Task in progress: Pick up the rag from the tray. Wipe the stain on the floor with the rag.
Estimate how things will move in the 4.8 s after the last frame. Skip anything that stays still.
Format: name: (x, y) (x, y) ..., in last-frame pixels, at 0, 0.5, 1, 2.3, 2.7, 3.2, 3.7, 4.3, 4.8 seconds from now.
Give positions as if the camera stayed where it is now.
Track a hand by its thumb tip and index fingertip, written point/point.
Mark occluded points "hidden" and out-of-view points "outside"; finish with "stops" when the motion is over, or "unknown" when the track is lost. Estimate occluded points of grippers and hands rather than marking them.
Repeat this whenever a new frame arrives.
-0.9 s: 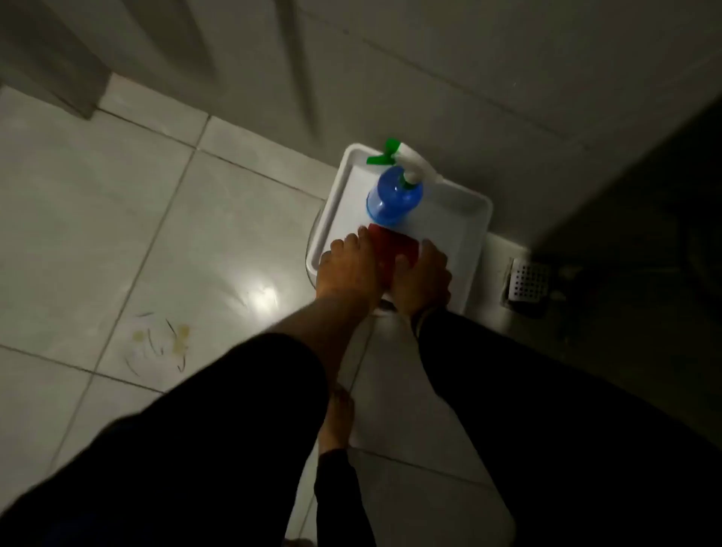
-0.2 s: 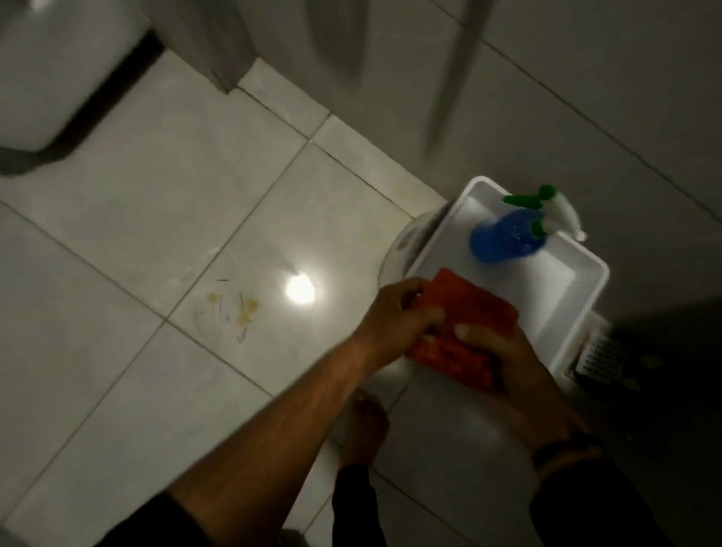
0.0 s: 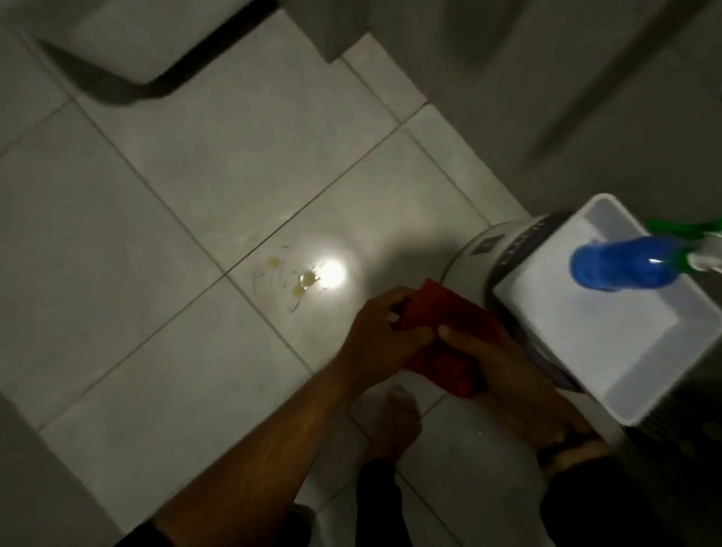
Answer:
red rag: (448, 337) (273, 237) (261, 313) (307, 280) (275, 299) (242, 298) (276, 236) (331, 332) (249, 305)
left hand: (417, 326)/(412, 295) (246, 322)/(222, 305) (241, 325)/(223, 306) stops
right hand: (423, 326)/(413, 309) (279, 250)/(274, 223) (264, 329)/(251, 308) (298, 293)/(295, 265) (274, 312)/(261, 288) (251, 316)/(239, 296) (273, 249)/(267, 222) (321, 344)/(316, 331) (252, 320)/(242, 300)

